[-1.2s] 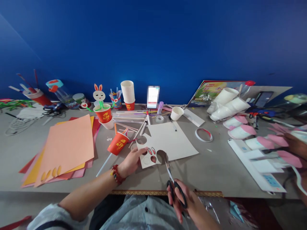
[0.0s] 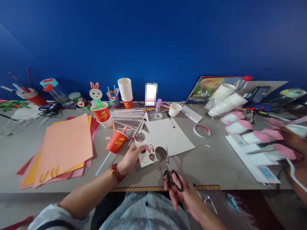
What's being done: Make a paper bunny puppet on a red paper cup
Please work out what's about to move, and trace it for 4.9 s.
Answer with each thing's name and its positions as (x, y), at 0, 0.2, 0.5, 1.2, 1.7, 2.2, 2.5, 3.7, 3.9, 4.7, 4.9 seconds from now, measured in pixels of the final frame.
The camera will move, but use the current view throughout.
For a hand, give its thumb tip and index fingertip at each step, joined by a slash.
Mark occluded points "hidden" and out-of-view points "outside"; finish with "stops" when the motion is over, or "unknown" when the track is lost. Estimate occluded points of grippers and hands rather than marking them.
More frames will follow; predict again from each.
black-handled scissors: (170, 171) (164, 167) (159, 164) (159, 164) (159, 164) (160, 164) (160, 164) (160, 163) stops
right hand: (171, 171)/(164, 179) (165, 169)/(162, 176) (160, 165)/(158, 173) (158, 165)/(158, 173) (159, 165)/(158, 174) (160, 164)/(160, 174) (158, 165)/(160, 173) (158, 164)/(162, 172) (158, 164)/(161, 172) (159, 164)/(163, 171) (159, 165)/(165, 171)

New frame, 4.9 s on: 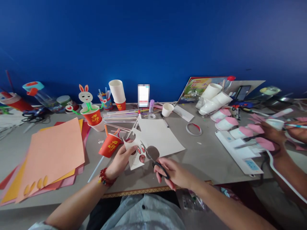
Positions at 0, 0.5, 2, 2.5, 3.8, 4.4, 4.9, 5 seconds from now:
black-handled scissors: (155, 164) (154, 162) (159, 165) (158, 162) (151, 158) stops
white paper sheet with drawn bunny ears: (153, 140) (152, 138) (152, 137) (152, 136) (152, 134) stops
right hand: (153, 166)/(159, 172) (153, 162)/(155, 172) (156, 167)/(165, 171) (156, 165)/(167, 169) (152, 158)/(153, 166) (152, 158)/(153, 165) (152, 158)/(154, 165) (152, 158)/(155, 165)

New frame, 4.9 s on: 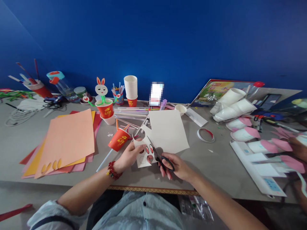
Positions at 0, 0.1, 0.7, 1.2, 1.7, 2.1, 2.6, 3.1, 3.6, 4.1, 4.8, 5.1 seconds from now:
black-handled scissors: (160, 158) (160, 158) (161, 158) (161, 158) (162, 162) (163, 171) (159, 178) (154, 163) stops
white paper sheet with drawn bunny ears: (162, 134) (162, 134) (162, 134) (163, 135) (163, 139) (163, 140) (160, 137) (158, 136) (156, 134) stops
left hand: (146, 144)/(144, 146) (146, 144)/(144, 146) (148, 145)/(147, 148) (147, 144)/(147, 148) (149, 146)/(150, 151) (148, 144)/(149, 147) (147, 142)/(147, 143) stops
right hand: (161, 159)/(162, 166) (161, 159)/(163, 166) (161, 159)/(166, 166) (160, 160)/(168, 165) (163, 164)/(162, 170) (164, 173)/(164, 179) (158, 180)/(155, 187) (152, 164)/(150, 170) (151, 162)/(149, 168) (151, 163)/(149, 168) (151, 163)/(150, 171) (152, 163)/(150, 171)

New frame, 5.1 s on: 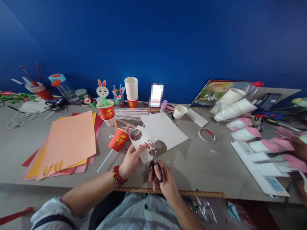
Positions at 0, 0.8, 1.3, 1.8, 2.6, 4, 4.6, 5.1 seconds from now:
black-handled scissors: (154, 162) (156, 163) (157, 163) (157, 164) (170, 173) (165, 167) (163, 166) (162, 167)
white paper sheet with drawn bunny ears: (158, 135) (158, 135) (158, 135) (159, 135) (161, 137) (164, 141) stops
right hand: (153, 164)/(152, 172) (155, 165)/(154, 173) (156, 165)/(157, 174) (157, 165)/(158, 174) (172, 174)/(171, 183) (164, 171)/(167, 174) (160, 169)/(165, 173) (159, 170)/(164, 173)

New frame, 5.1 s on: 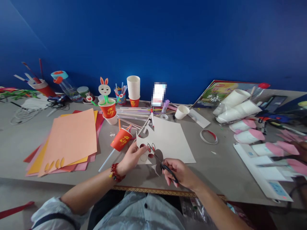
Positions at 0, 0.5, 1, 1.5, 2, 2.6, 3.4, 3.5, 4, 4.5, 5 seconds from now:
right hand: (160, 170)/(165, 173) (160, 169)/(165, 172) (162, 168)/(164, 174) (162, 171)/(165, 174) (161, 170)/(163, 174) (161, 170)/(162, 176) (159, 169)/(160, 175) stops

